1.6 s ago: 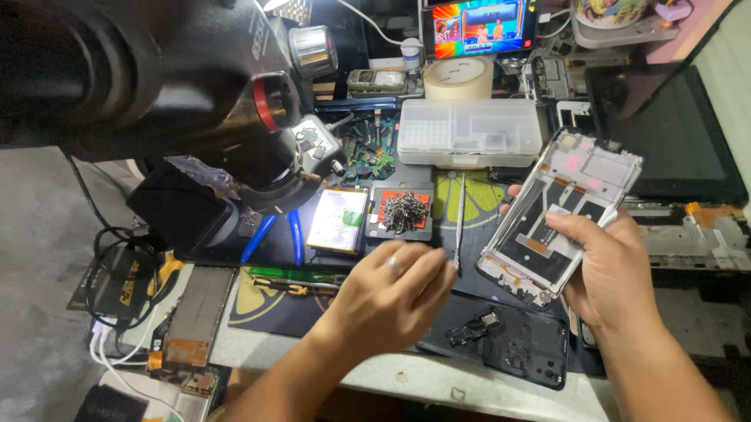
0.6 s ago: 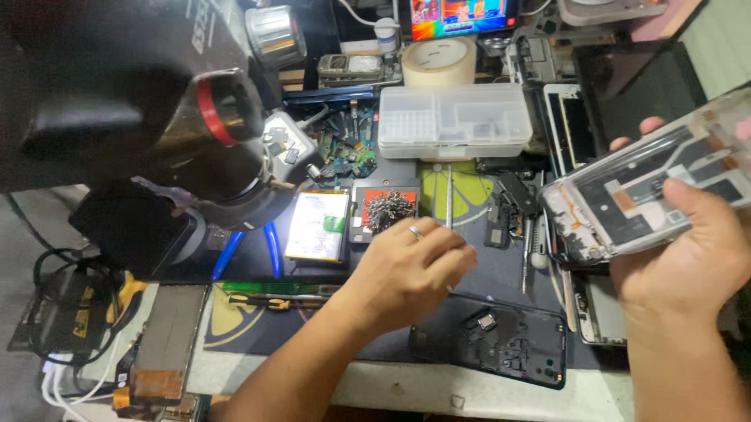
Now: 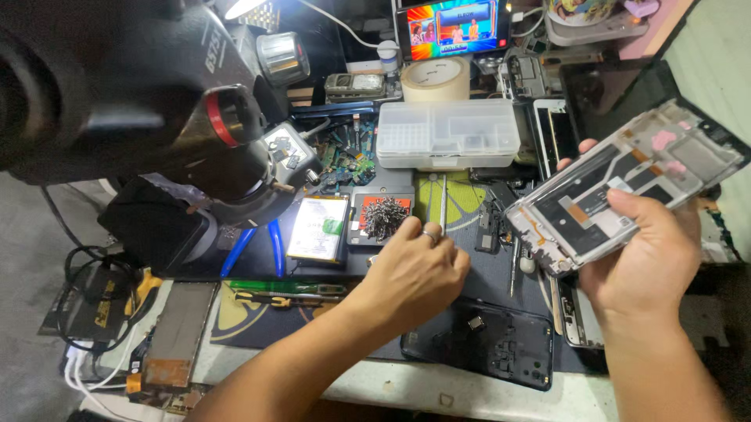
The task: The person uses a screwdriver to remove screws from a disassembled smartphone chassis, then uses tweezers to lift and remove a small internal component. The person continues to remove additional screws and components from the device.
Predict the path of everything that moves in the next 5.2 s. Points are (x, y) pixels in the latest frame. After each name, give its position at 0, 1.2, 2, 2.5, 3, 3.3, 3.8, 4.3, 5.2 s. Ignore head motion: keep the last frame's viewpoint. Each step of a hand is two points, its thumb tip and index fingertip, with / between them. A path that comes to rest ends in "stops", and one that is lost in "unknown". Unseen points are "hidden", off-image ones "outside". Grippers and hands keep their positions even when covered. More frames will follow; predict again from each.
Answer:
smartphone chassis with screen: (624, 188) (540, 201) (563, 191) (565, 192) (577, 196) (586, 192) (567, 197) (577, 193) (569, 202)
slim metal tweezers: (444, 218) hidden (442, 267) (446, 268) (464, 258) (462, 249) (456, 249) stops
left hand: (457, 272)/(443, 263) (430, 250)/(438, 240) (435, 295)/(446, 270) (440, 295)/(454, 274) (445, 293)/(459, 279) (444, 280)/(460, 260) (448, 277)/(455, 258) (444, 281)/(450, 260) (447, 281)/(451, 264)
right hand: (612, 196)/(635, 137) (543, 192)/(535, 150) (556, 189)/(567, 141) (560, 191)/(568, 145) (593, 183)/(569, 151) (601, 182)/(572, 156) (582, 188)/(565, 157) (584, 189)/(592, 146) (588, 193)/(573, 159)

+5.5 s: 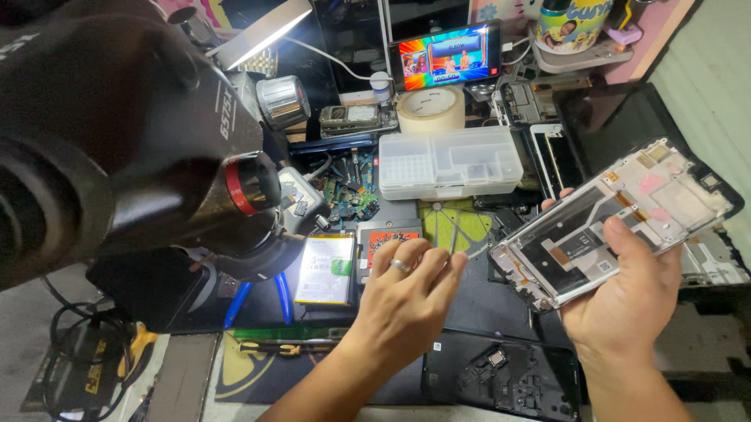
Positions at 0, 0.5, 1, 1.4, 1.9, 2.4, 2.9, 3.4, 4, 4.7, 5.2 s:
smartphone chassis with screen: (610, 226) (565, 237) (567, 238) (548, 247) (530, 253) (538, 243) (521, 243) (525, 257) (520, 262) (519, 259) (507, 248)
slim metal tweezers: (462, 259) (457, 246) (441, 251) stops
left hand: (450, 285)/(462, 253) (461, 280)/(454, 262) (489, 296)/(472, 270) (473, 285)/(462, 273) (454, 274)/(448, 268) (472, 279)/(454, 268) (434, 278)/(427, 283) (457, 288)/(438, 293) (468, 307)/(452, 305) (480, 312)/(465, 310) (471, 300)/(455, 307)
right hand: (614, 228)/(627, 182) (565, 233)/(569, 192) (557, 242)/(569, 200) (536, 249)/(547, 213) (504, 261)/(516, 218) (500, 253)/(549, 209) (478, 285)/(495, 246) (483, 279)/(554, 246) (482, 281)/(550, 257) (478, 280)/(546, 256) (474, 277)/(541, 236)

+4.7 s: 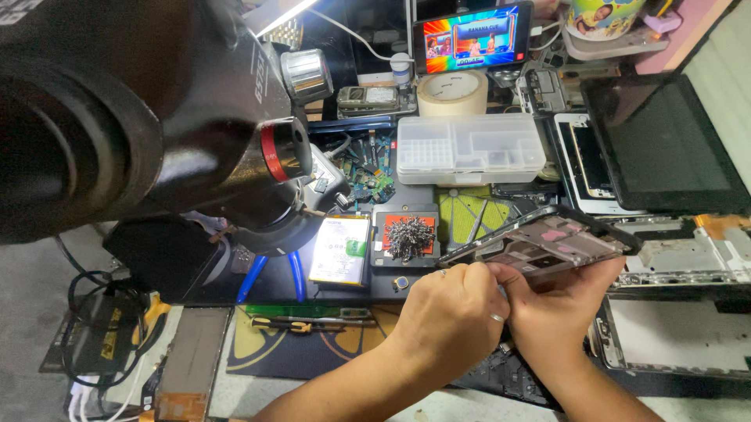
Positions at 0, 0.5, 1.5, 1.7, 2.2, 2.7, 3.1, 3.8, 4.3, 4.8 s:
smartphone chassis with screen: (540, 246) (528, 234) (527, 239) (517, 238) (542, 260) (544, 274) (532, 252) (529, 243) (522, 244) (517, 246)
left hand: (498, 297)/(483, 294) (490, 284)/(474, 291) (484, 261)/(445, 259) (467, 248)/(444, 255) (475, 287)/(462, 287) (500, 310)/(485, 318) (501, 302)/(479, 311) (499, 267)/(449, 263) (473, 256)/(457, 257) (469, 257)/(460, 254)
right hand: (496, 266)/(568, 244) (492, 262)/(565, 222) (492, 268)/(546, 229) (491, 268)/(536, 229) (508, 277)/(558, 255) (515, 284)/(571, 270) (507, 272)/(547, 243) (505, 268)/(533, 240) (505, 264)/(532, 240) (499, 265)/(540, 227)

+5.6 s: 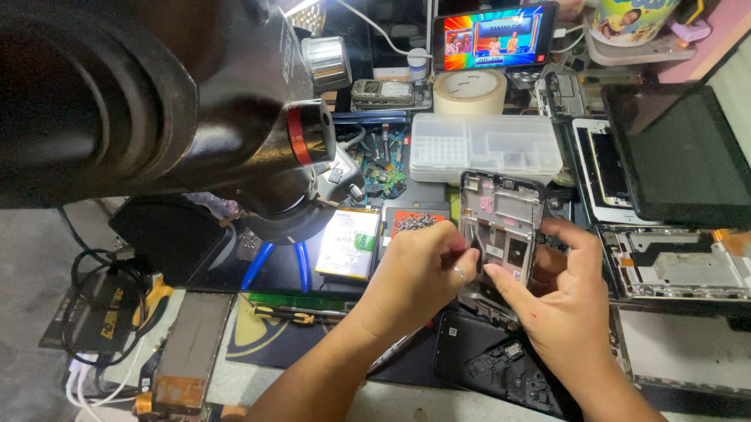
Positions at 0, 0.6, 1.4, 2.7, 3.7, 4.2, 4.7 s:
smartphone chassis with screen: (498, 249) (501, 247) (527, 251) (540, 238) (534, 232) (505, 230) (502, 220)
left hand: (476, 256)/(461, 254) (480, 246)/(454, 258) (525, 327)/(505, 329) (516, 317)/(498, 320) (519, 311)/(507, 301) (526, 306)/(494, 309) (548, 309)/(509, 303)
right hand: (496, 271)/(540, 226) (505, 263)/(528, 232) (535, 262)/(563, 247) (514, 276)/(566, 236) (497, 286)/(559, 234) (499, 299)/(518, 233) (573, 266)/(508, 231)

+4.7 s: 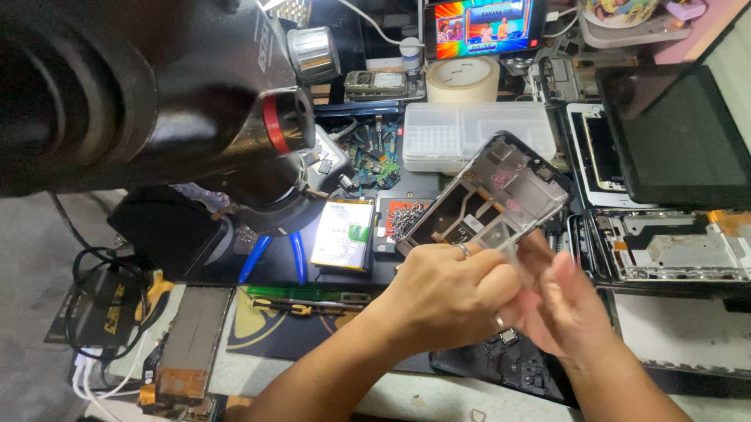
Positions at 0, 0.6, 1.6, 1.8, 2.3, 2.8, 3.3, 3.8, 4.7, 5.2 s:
smartphone chassis with screen: (488, 211) (514, 197) (507, 217) (493, 233) (479, 247) (487, 243) (482, 246) (495, 234) (495, 214) (498, 203)
left hand: (534, 299)/(494, 294) (461, 249)/(447, 221) (467, 263)/(449, 196) (445, 233)/(439, 210) (452, 258)/(463, 229) (454, 256)/(460, 240) (458, 251)/(471, 219) (457, 257)/(458, 242) (453, 240)/(457, 228) (460, 242)/(457, 221)
right hand: (560, 255)/(497, 223) (548, 218)/(526, 189) (503, 251)/(522, 201) (491, 263)/(507, 212) (476, 285)/(485, 230) (484, 276)/(491, 219) (480, 279)/(488, 222) (497, 258)/(504, 204) (536, 238)/(551, 185) (508, 236)/(533, 195)

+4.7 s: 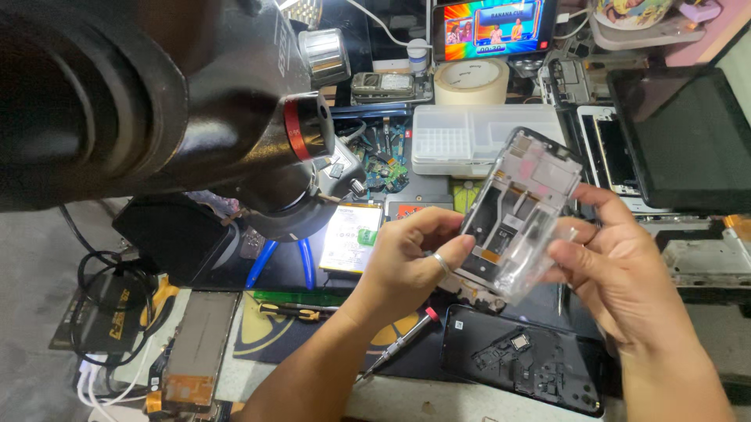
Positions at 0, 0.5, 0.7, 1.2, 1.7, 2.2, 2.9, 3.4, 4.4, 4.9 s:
smartphone chassis with screen: (512, 218) (518, 208) (510, 199) (491, 178) (490, 193) (484, 199) (543, 205) (588, 218) (684, 193) (652, 220)
left hand: (470, 245)/(473, 232) (477, 247)/(474, 225) (473, 238)/(470, 218) (471, 235)/(463, 211) (482, 244)/(470, 222) (486, 247)/(474, 221) (451, 219)/(435, 175) (481, 229)/(468, 170) (477, 294)/(482, 271) (499, 239)/(495, 235)
right hand: (554, 243)/(568, 189) (527, 242)/(554, 200) (535, 258)/(545, 245) (502, 283)/(529, 262) (488, 288)/(494, 235) (497, 289)/(494, 237) (619, 218)/(594, 194) (722, 203)/(650, 215) outside outside/(735, 210)

